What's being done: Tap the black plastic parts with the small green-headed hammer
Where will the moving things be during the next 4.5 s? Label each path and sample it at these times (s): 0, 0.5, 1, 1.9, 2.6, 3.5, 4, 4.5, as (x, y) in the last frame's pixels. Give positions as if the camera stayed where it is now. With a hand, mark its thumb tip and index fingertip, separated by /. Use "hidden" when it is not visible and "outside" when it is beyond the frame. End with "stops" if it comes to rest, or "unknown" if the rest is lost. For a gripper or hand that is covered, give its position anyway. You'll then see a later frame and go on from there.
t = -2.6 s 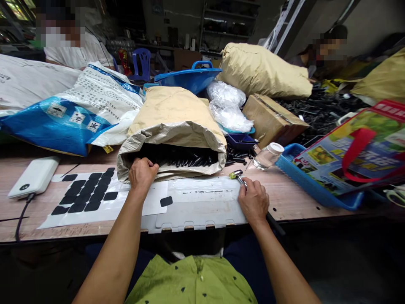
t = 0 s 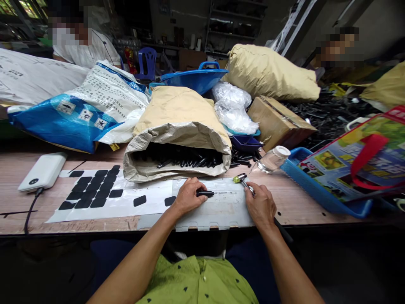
small green-headed hammer: (246, 185) (245, 184) (245, 184) (245, 184) (245, 184) (219, 195) (240, 188) (215, 199)
black plastic part: (204, 193) (221, 235) hidden hidden hidden hidden hidden hidden
black plastic part: hidden hidden hidden (194, 153) (203, 191) stops
left hand: (205, 196)/(206, 193) (222, 238)/(224, 236) (212, 268)/(217, 252) (197, 159)/(192, 154) (204, 194)/(205, 190) stops
right hand: (248, 188)/(247, 183) (247, 189)/(247, 183) (247, 189)/(248, 183) (247, 189)/(247, 184) (248, 189)/(247, 183) (223, 201)/(218, 191) (243, 191)/(240, 183) (218, 201)/(212, 194)

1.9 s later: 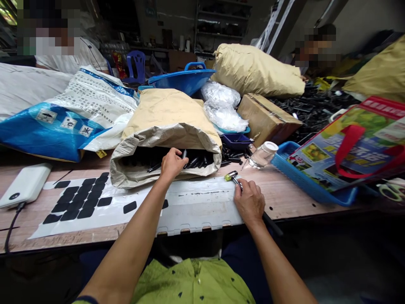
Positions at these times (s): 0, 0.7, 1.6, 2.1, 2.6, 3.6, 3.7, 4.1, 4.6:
small green-headed hammer: (237, 182) (236, 182) (209, 195) (230, 186) (205, 199) (233, 182) stops
black plastic part: (184, 155) (194, 192) (194, 193) (194, 194) (192, 193) (210, 256) (202, 249) hidden hidden
left hand: (187, 160)/(183, 156) (195, 195)/(196, 191) (196, 196)/(198, 193) (195, 196)/(197, 192) (195, 196)/(197, 194) (210, 258)/(211, 257) (200, 256)/(202, 248) (211, 192)/(211, 192) (198, 165)/(195, 162)
right hand: (238, 186)/(239, 181) (239, 186)/(239, 181) (213, 201)/(208, 191) (233, 189)/(230, 181) (208, 201)/(203, 194) (236, 185)/(235, 179) stops

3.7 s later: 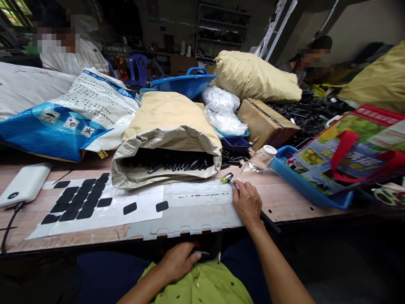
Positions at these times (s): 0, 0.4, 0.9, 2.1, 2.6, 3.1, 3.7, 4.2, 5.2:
small green-headed hammer: (233, 184) (232, 184) (232, 184) (211, 202) (225, 190) (232, 185) stops
black plastic part: hidden hidden (197, 163) (194, 197) (195, 197) (201, 209) hidden hidden hidden
left hand: (199, 259)/(201, 252) (211, 195)/(211, 195) (198, 167)/(195, 165) (198, 199)/(199, 195) (197, 199)/(199, 195) (204, 215)/(207, 209) (206, 270)/(212, 256) (160, 168)/(157, 166) (201, 199)/(201, 195)
right hand: (235, 188)/(234, 182) (235, 188)/(234, 182) (235, 188)/(234, 182) (215, 207)/(209, 197) (228, 193)/(224, 185) (235, 189)/(233, 182) stops

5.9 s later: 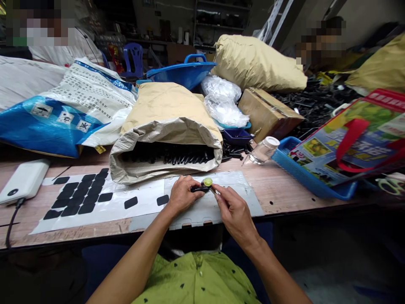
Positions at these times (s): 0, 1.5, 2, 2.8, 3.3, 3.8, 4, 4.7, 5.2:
small green-headed hammer: (214, 191) (236, 177) (235, 177) (236, 178) (235, 177) (236, 177) (236, 177) (214, 194) (223, 184)
black plastic part: hidden hidden hidden hidden (193, 172) (196, 190) stops
left hand: (202, 192)/(203, 189) (198, 245)/(200, 237) (208, 257)/(212, 248) (188, 160)/(187, 159) (190, 176)/(188, 176) (198, 192)/(197, 189) stops
right hand: (219, 196)/(211, 185) (238, 182)/(237, 175) (238, 182)/(237, 175) (238, 182)/(237, 175) (238, 182)/(237, 175) (238, 182)/(237, 175) (239, 181)/(237, 174) (219, 197)/(212, 187) (228, 187)/(222, 179)

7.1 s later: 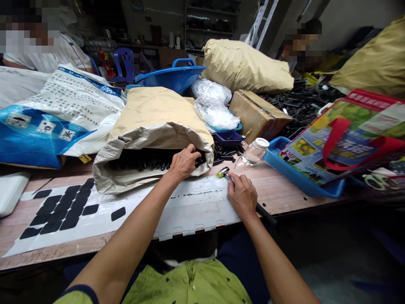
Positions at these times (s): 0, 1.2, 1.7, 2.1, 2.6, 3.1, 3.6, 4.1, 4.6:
small green-headed hammer: (228, 178) (214, 192) (198, 199) (229, 179) stops
black plastic part: hidden (191, 195) (186, 195) (191, 195) (207, 231) hidden hidden hidden hidden
left hand: (195, 160)/(201, 158) (195, 198)/(194, 192) (194, 197)/(194, 194) (192, 199)/(192, 194) (206, 234)/(208, 230) (194, 263)/(199, 251) (200, 155)/(199, 160) (203, 163)/(201, 162) (196, 185)/(195, 182)
right hand: (232, 181)/(230, 174) (217, 198)/(212, 186) (204, 203)/(197, 192) (232, 183)/(228, 175) stops

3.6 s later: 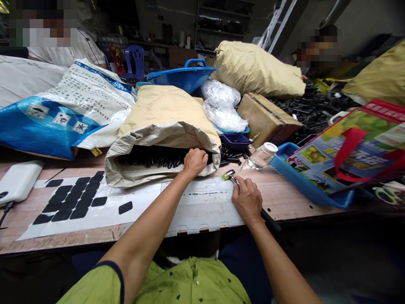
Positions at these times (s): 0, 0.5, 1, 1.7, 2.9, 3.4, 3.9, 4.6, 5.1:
small green-headed hammer: (234, 180) (234, 181) (234, 181) (220, 193) (233, 182) stops
black plastic part: hidden hidden (199, 185) (196, 195) (197, 195) hidden hidden hidden hidden
left hand: (207, 156)/(206, 161) (210, 164)/(207, 163) (202, 186)/(202, 182) (197, 199)/(197, 194) (199, 195)/(198, 194) (204, 261)/(203, 257) (197, 261)/(203, 258) (204, 163)/(202, 162) (203, 182)/(203, 179)
right hand: (237, 185)/(235, 177) (237, 185)/(235, 177) (237, 185)/(235, 177) (225, 196)/(220, 186) (236, 187)/(234, 180) stops

